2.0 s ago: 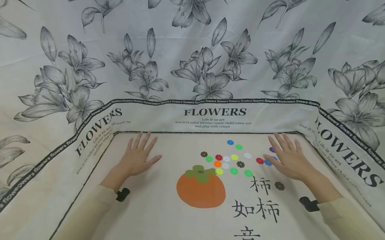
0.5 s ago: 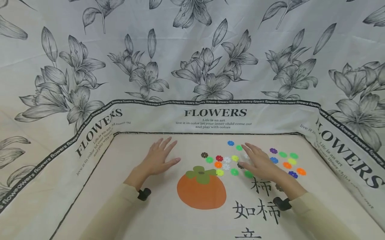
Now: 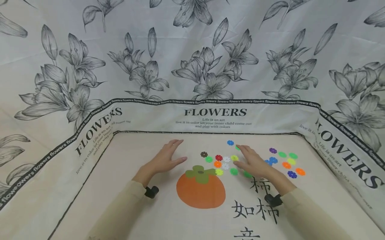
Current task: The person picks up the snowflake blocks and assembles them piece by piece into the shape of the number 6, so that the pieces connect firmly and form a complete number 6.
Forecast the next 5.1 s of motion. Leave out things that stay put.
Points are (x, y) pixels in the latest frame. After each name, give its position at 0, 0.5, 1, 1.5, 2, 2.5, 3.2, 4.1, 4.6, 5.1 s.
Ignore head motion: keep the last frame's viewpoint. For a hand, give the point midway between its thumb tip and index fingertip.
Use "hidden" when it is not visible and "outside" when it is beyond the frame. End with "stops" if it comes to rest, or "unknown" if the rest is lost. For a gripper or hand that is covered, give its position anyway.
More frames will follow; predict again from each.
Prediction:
brown snowflake block: (204, 154) (204, 154) (204, 154) (204, 154) (205, 155) (202, 154) (200, 162) (200, 168) (197, 170) (196, 169)
red snowflake block: (218, 157) (218, 157) (218, 157) (219, 157) (219, 158) (218, 158) (215, 161) (205, 168) (202, 170) (199, 169)
left hand: (191, 149) (198, 148) (206, 152) (208, 154) (210, 154) (208, 156) (206, 161) (206, 167) (206, 168) (201, 168)
right hand: (241, 153) (232, 155) (226, 156) (225, 157) (225, 156) (226, 157) (222, 163) (212, 171) (209, 173) (217, 164)

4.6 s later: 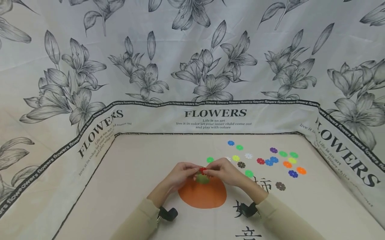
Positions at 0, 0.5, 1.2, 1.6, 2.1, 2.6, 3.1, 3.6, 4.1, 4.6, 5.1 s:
green snowflake block: (210, 160) (210, 160) (210, 159) (210, 160) (210, 161) (208, 168) (206, 170) stops
right hand: (210, 173) (217, 164) (217, 159) (216, 159) (216, 160) (214, 166) (213, 168) (210, 170) (210, 168) (212, 167) (225, 165)

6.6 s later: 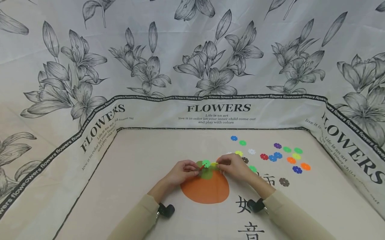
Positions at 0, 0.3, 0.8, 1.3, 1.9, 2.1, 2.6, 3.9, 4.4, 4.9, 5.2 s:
brown snowflake block: hidden hidden hidden (204, 182) (201, 182) (200, 183) (196, 185) (202, 184) stops
red snowflake block: (202, 169) (201, 170) (203, 170) (204, 176) (203, 177) (202, 177) (199, 180) (203, 178) stops
green snowflake block: (206, 163) (207, 164) (206, 165) (205, 169) stops
yellow snowflake block: (214, 165) (213, 164) (213, 165) (211, 167) (210, 167) (209, 167) stops
orange snowflake block: hidden hidden hidden hidden hidden hidden hidden (221, 160) (218, 162) (215, 163) (213, 163)
right hand: (222, 166) (221, 166) (220, 167) (217, 168) (218, 168) (217, 169) (214, 172) (228, 160) (225, 162) (222, 162) (220, 162)

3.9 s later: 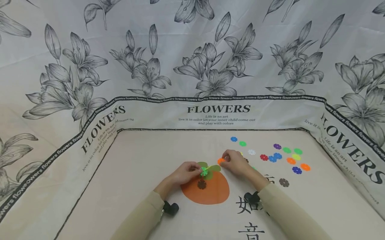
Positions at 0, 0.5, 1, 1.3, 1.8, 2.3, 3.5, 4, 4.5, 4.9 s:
brown snowflake block: (202, 185) (202, 185) (202, 184) (202, 185) (200, 185) (200, 185) (206, 193) stops
red snowflake block: (203, 179) (203, 179) (203, 178) (203, 179) (201, 179) (201, 179) (203, 187) stops
green snowflake block: (204, 172) (204, 172) (204, 172) (204, 172) (203, 172) (203, 173) (200, 180) stops
yellow snowflake block: (207, 168) (207, 168) (207, 168) (207, 169) (207, 168) (206, 169) (202, 173) stops
orange snowflake block: (221, 161) (218, 163) (215, 163) (213, 164) (211, 164) (210, 165) (204, 167) stops
right hand: (228, 160) (225, 162) (222, 163) (220, 162) (218, 162) (217, 163) (212, 168) (229, 160) (234, 161) (235, 162)

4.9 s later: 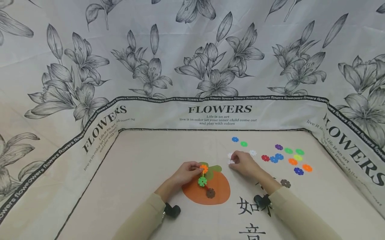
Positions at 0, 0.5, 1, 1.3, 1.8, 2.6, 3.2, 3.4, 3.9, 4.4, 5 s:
translucent white snowflake block: (230, 162) (219, 163) (212, 166) (210, 166) stops
green snowflake block: hidden hidden hidden hidden hidden hidden hidden (238, 167) (238, 168) (229, 165) (216, 164)
right hand: (236, 162) (225, 167) (217, 167) (216, 167) (215, 170) (215, 171) (240, 164) (243, 167) (244, 169) (235, 163) (223, 163)

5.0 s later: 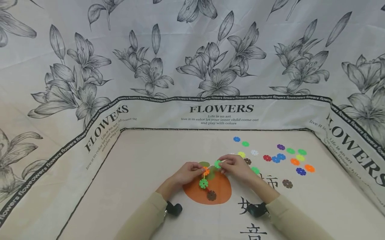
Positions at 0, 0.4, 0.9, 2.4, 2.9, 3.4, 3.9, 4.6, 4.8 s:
brown snowflake block: (212, 195) (211, 195) (212, 196) (223, 197) stops
red snowflake block: (208, 189) (208, 190) (208, 190) (217, 195) stops
green snowflake block: (203, 183) (204, 184) (204, 184) (209, 192) stops
yellow snowflake block: (205, 177) (204, 177) (205, 178) (206, 187) stops
orange snowflake block: (206, 171) (206, 172) (206, 172) (203, 181) stops
translucent white snowflake block: (209, 167) (210, 167) (210, 167) (205, 173) stops
green snowflake block: (218, 164) (217, 164) (215, 164) (206, 167) (206, 169) stops
white snowflake block: (233, 155) (233, 155) (233, 155) (233, 155) (233, 155) (232, 157) (224, 161) (212, 165) (211, 166)
right hand: (224, 162) (223, 162) (221, 162) (214, 165) (240, 154) (238, 156) (231, 159) (218, 164) (218, 164)

